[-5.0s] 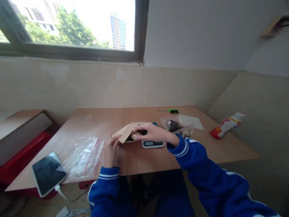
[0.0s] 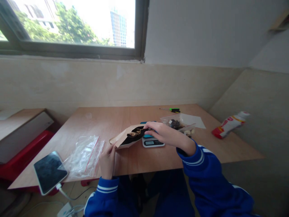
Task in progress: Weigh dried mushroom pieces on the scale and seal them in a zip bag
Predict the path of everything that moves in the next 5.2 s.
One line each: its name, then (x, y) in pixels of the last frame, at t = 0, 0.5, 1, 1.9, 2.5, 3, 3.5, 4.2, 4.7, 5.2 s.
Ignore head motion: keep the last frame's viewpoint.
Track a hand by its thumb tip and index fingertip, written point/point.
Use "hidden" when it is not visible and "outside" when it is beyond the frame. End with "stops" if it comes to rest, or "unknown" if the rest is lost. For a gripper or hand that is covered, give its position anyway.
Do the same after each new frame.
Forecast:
brown paper pouch with red label: (128, 136) (128, 137) (129, 136) (129, 136) (128, 138) (125, 138) (123, 129) (120, 119) stops
clear zip bag with red seal: hidden hidden hidden hidden hidden hidden hidden (92, 150) (95, 150) (118, 143)
brown dried mushroom piece: (145, 128) (147, 128) (160, 126) stops
right hand: (145, 132)/(144, 133) (147, 130)/(143, 129) (163, 126)/(161, 125) (166, 127)/(159, 126) (148, 134)/(136, 139) (135, 134)/(130, 138) (182, 142)/(174, 139) (190, 148)/(183, 146) (176, 147)/(169, 146) (135, 156)/(130, 148)

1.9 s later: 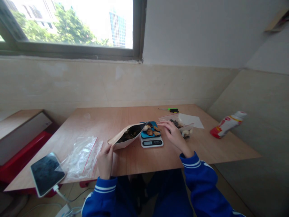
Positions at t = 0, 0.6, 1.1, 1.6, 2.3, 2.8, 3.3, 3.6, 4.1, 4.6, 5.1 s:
brown paper pouch with red label: (127, 136) (126, 138) (123, 138) (121, 130) (118, 120) stops
clear zip bag with red seal: hidden hidden hidden hidden (90, 151) (93, 151) (116, 143) (135, 141) (137, 140) (139, 142) (135, 142)
right hand: (164, 127)/(157, 126) (145, 134)/(133, 139) (133, 134)/(128, 138) (180, 141)/(172, 139) (188, 148)/(180, 146) (174, 147)/(167, 146) (132, 156)/(127, 149) (145, 145)/(141, 148) (145, 147)/(141, 146) (146, 144)/(142, 142) (152, 132)/(154, 125)

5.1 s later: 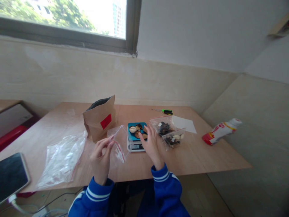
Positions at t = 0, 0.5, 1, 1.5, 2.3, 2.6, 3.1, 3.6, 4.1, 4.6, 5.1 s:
clear zip bag with red seal: (116, 146) (118, 150) (118, 151) (120, 151) (116, 152) (115, 152) (112, 153) (111, 155) (111, 155) (113, 155) (123, 150)
brown dried mushroom slices: (140, 133) (142, 133) (150, 128) (128, 138) (115, 156) (114, 156) (110, 161) (110, 164) (110, 165) (112, 164) (122, 160)
pale dried mushroom pieces: (133, 130) (133, 130) (133, 130) (133, 130) (132, 129) (128, 128) (112, 155) (113, 155) (114, 156) (116, 157) (122, 153)
dark dried mushroom pieces: hidden (139, 127) (139, 127) (139, 127) hidden hidden (138, 128) (139, 127) (140, 126) (112, 145) hidden
left hand: (113, 143)/(112, 138) (114, 142)/(114, 140) (114, 142)/(114, 140) (117, 144)/(116, 138) (110, 146)/(109, 140) (109, 145)/(108, 140) (103, 146)/(103, 141) (103, 148)/(103, 142) (103, 147)/(103, 142) (102, 147)/(103, 142) (106, 152)/(110, 142)
right hand: (139, 135)/(143, 128) (141, 134)/(143, 129) (148, 129)/(150, 126) (125, 139)/(127, 135) (132, 131)/(132, 127) (130, 130)/(130, 126) (137, 129)/(136, 125) (138, 127)/(136, 125) (142, 125)/(140, 123) (116, 146)/(108, 138) (126, 153)/(133, 138)

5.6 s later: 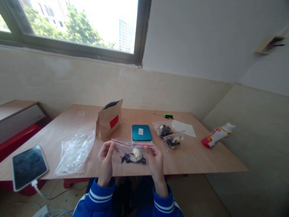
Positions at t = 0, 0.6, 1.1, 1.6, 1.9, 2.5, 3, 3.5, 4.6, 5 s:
left hand: (114, 143)/(116, 145) (116, 146)/(116, 147) (116, 146)/(117, 146) (121, 144)/(121, 142) (120, 144)/(121, 150) (119, 145)/(119, 147) (117, 146)/(119, 146) (125, 149)/(125, 149) (122, 150)/(122, 152) (125, 152)/(125, 149)
right hand: (144, 146)/(141, 146) (156, 147)/(148, 153) (157, 149)/(145, 150) (147, 145)/(143, 146) (146, 145)/(142, 146) (145, 146)/(143, 147) (146, 146)/(143, 147) (148, 145)/(144, 148) (143, 149)/(143, 152) (140, 151)/(140, 152)

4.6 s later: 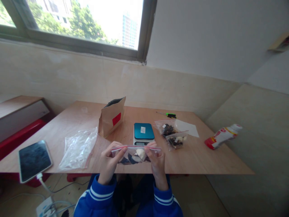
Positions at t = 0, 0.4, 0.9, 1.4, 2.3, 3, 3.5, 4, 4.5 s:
brown dried mushroom slices: (130, 159) (129, 162) (129, 162) (128, 164) (129, 164) (129, 163) (129, 163) (132, 164) (134, 164)
pale dried mushroom pieces: (140, 154) (139, 156) (140, 156) (137, 158) (136, 160) (134, 160) (139, 157) (143, 159) (146, 160)
left hand: (125, 148)/(125, 150) (127, 150)/(128, 147) (129, 151)/(130, 153) (127, 150)/(127, 153) (131, 152)/(132, 153) (131, 150)/(130, 151) (119, 145)/(127, 146) (122, 145)/(129, 148) (121, 144)/(132, 150)
right hand: (145, 148)/(145, 151) (143, 149)/(142, 150) (145, 149)/(145, 154) (140, 155)/(140, 145) (138, 153)/(137, 152) (133, 150)/(135, 151) (148, 144)/(138, 151) (153, 145)/(146, 157) (164, 147)/(147, 153)

